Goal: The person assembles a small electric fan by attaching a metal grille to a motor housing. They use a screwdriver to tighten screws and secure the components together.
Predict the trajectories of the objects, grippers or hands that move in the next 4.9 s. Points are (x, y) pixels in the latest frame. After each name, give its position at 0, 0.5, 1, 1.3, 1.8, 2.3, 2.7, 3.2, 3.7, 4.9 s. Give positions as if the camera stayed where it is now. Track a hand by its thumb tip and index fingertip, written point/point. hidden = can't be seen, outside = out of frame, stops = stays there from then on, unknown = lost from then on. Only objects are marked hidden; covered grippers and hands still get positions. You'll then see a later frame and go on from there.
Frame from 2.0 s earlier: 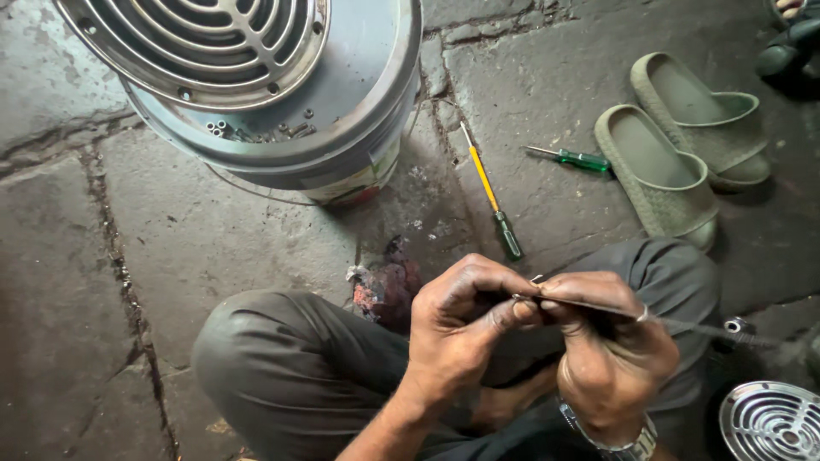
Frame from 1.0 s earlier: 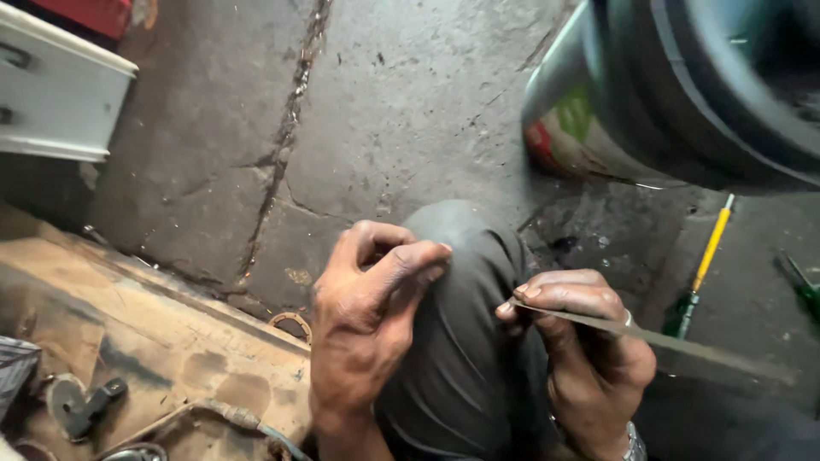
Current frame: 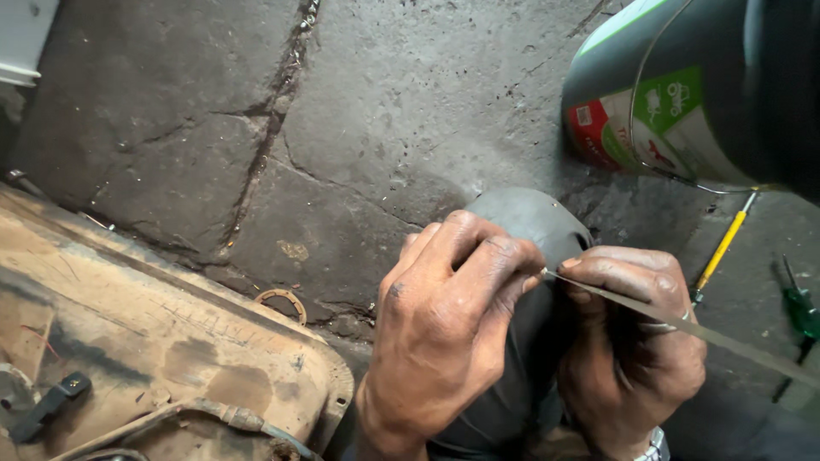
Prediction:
hacksaw blade: (685, 327) (687, 314) (696, 328) (699, 320) (688, 335) (636, 371) (618, 241) (583, 117) (622, 119) (659, 202)
small metal screw: (543, 271) (548, 269) (544, 273) (546, 270) (545, 271) (513, 233) (511, 229) (476, 196) (468, 188) hidden
left hand: (530, 283)/(533, 262) (527, 281)/(535, 262) (529, 281)/(534, 262) (527, 278)/(531, 260) (527, 277)/(529, 260) (504, 231)/(493, 221) (502, 230)/(489, 222) (465, 188)/(474, 187) (460, 184)/(471, 186) (437, 162)/(445, 166)
right hand: (571, 270)/(581, 276) (580, 271)/(578, 276) (572, 266)/(577, 267) (568, 262)/(574, 262) (570, 270)/(572, 269) (557, 292)/(557, 280) (576, 264)/(577, 259) (548, 199)/(547, 213) (555, 206)/(552, 212) (574, 254)/(566, 248)

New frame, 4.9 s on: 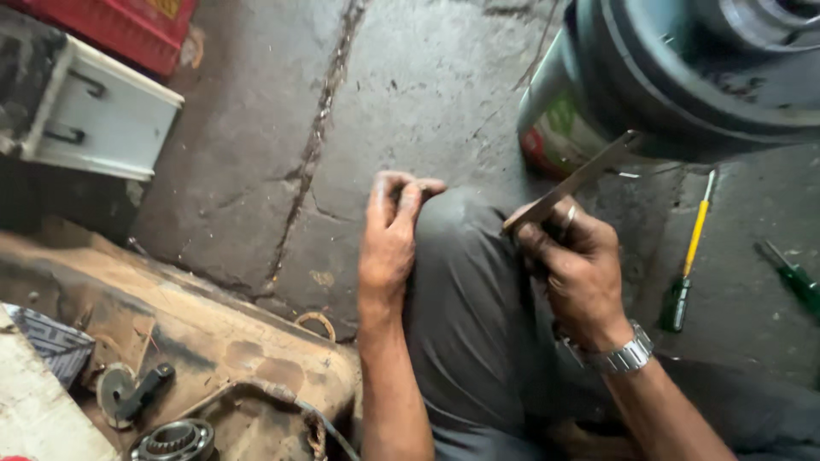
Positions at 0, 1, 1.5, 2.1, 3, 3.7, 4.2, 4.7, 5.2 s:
round motor housing with chrome grille: (775, 18) (775, 18) (775, 18) (775, 18) outside outside outside outside outside
left hand: (411, 182)/(418, 185) (583, 202)/(599, 215) (682, 205)/(675, 211) outside outside outside outside outside outside
right hand: (521, 232)/(514, 229) (622, 446)/(621, 430) (670, 404)/(675, 376) outside outside outside outside outside outside

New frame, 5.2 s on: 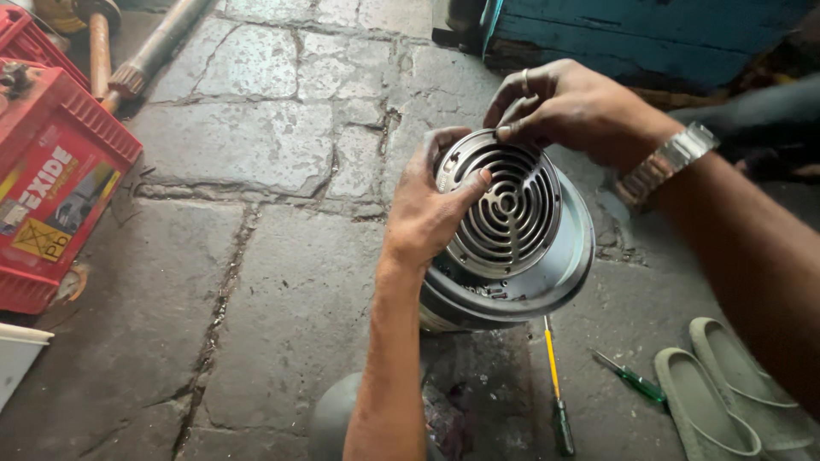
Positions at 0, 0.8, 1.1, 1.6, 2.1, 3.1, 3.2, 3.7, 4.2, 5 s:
round motor housing with chrome grille: (500, 202) (506, 208) (536, 217) (584, 221) (625, 308) outside outside outside outside outside
left hand: (491, 175)/(470, 134) (453, 146)/(448, 117) (472, 169)/(475, 136) (465, 239)/(474, 223) (450, 260)/(445, 261) (486, 283)/(492, 274) (488, 285)/(496, 275) (484, 274)/(493, 270) (448, 283)/(474, 269) (475, 397)/(472, 390)
right hand: (501, 133)/(490, 126) (527, 137)/(507, 132) (603, 163)/(584, 151) (673, 208)/(671, 190) (697, 296)/(702, 281) outside/(523, 452) outside/(523, 452) outside/(527, 452) outside/(506, 440) outside

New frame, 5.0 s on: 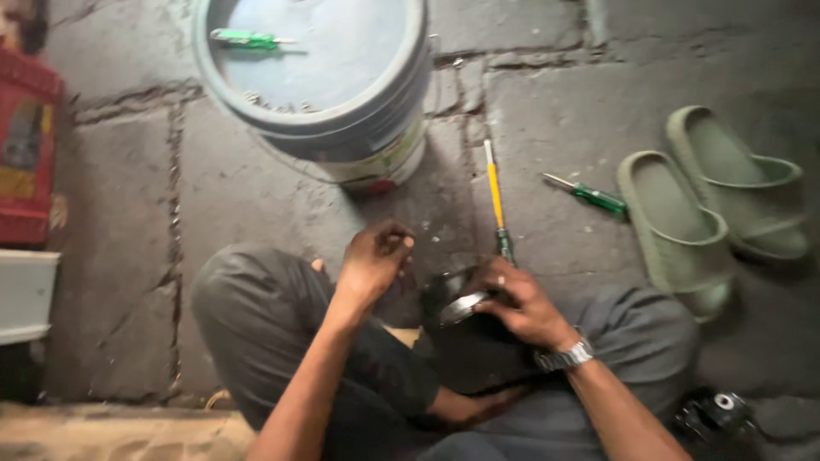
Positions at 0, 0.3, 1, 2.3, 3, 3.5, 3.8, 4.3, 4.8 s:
round motor housing with chrome grille: (457, 300) (452, 319) (459, 325) (456, 326) (467, 341) (468, 338) (468, 339) (476, 303) (457, 266)
left hand: (411, 242)/(410, 236) (421, 239)/(420, 231) (468, 262)/(470, 254) (468, 266)/(480, 255) (467, 322)/(470, 304) (465, 334)/(470, 321) (462, 337)/(468, 324) (478, 324)/(474, 278) (447, 244)/(435, 227)
right hand: (478, 306)/(473, 290) (485, 331)/(477, 314) (480, 358)/(467, 343) (478, 358)/(467, 340) (484, 358)/(498, 321) (488, 353)/(502, 318) (487, 352)/(502, 315) (492, 311)/(507, 273) (501, 238)/(517, 231)

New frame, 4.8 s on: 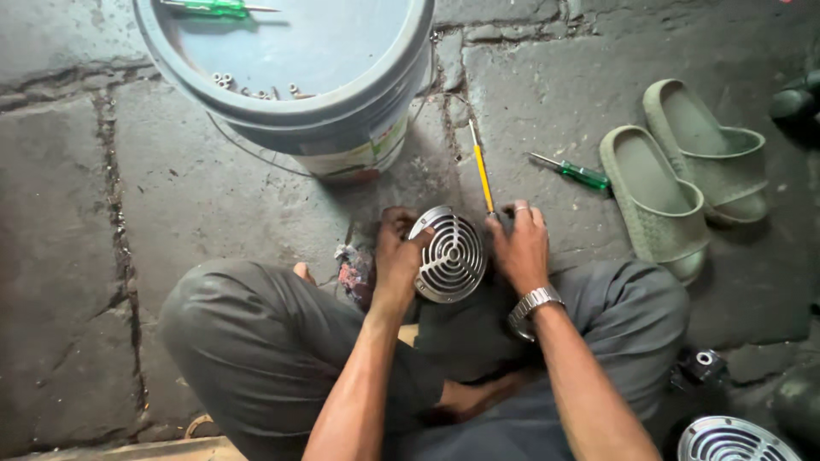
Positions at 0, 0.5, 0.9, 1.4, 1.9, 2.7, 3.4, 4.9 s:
long yellow screwdriver with green handle: (486, 183) (520, 221) (511, 238) (521, 236) (525, 232) (517, 185) stops
right hand: (488, 221)/(502, 212) (548, 232)/(552, 225) (567, 250)/(562, 238) (578, 246)/(572, 235) (579, 237)/(574, 226) (574, 168)/(596, 127) (583, 173)/(607, 123) (578, 169)/(604, 114)

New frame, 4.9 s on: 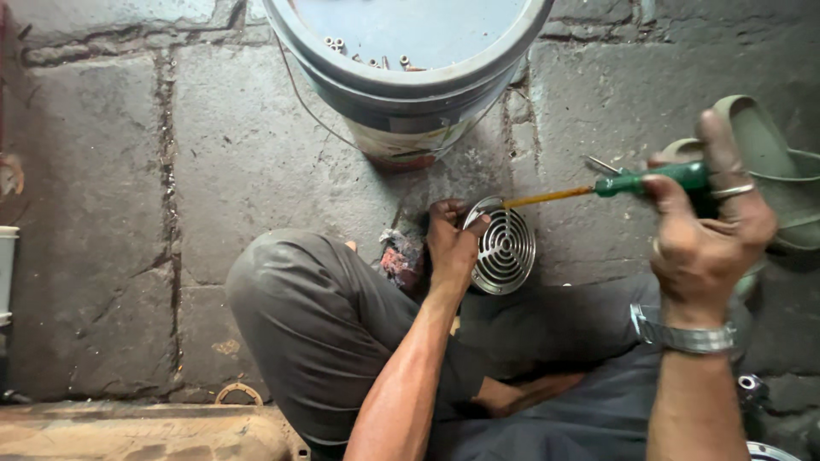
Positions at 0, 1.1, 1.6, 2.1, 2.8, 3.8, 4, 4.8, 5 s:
round motor housing with chrome grille: (500, 246) (495, 247) (495, 247) (495, 247) (535, 250) (558, 271) stops
long yellow screwdriver with green handle: (597, 190) (601, 197) (597, 201) (594, 205) (706, 184) (688, 179) (672, 172) stops
left hand: (485, 218)/(461, 204) (478, 218)/(461, 213) (479, 220)/(462, 214) (475, 221)/(460, 215) (513, 233)/(497, 227) (437, 163)/(439, 150) (328, 15)/outside (414, 46)/(416, 26) (407, 53)/(417, 33)
right hand: (664, 175)/(706, 120) (648, 180)/(692, 135) (644, 186)/(699, 134) (630, 203)/(641, 161) (776, 234)/(777, 201) (733, 228)/(724, 212) (715, 211)/(707, 198) (706, 210)/(697, 192) (709, 212)/(699, 193)

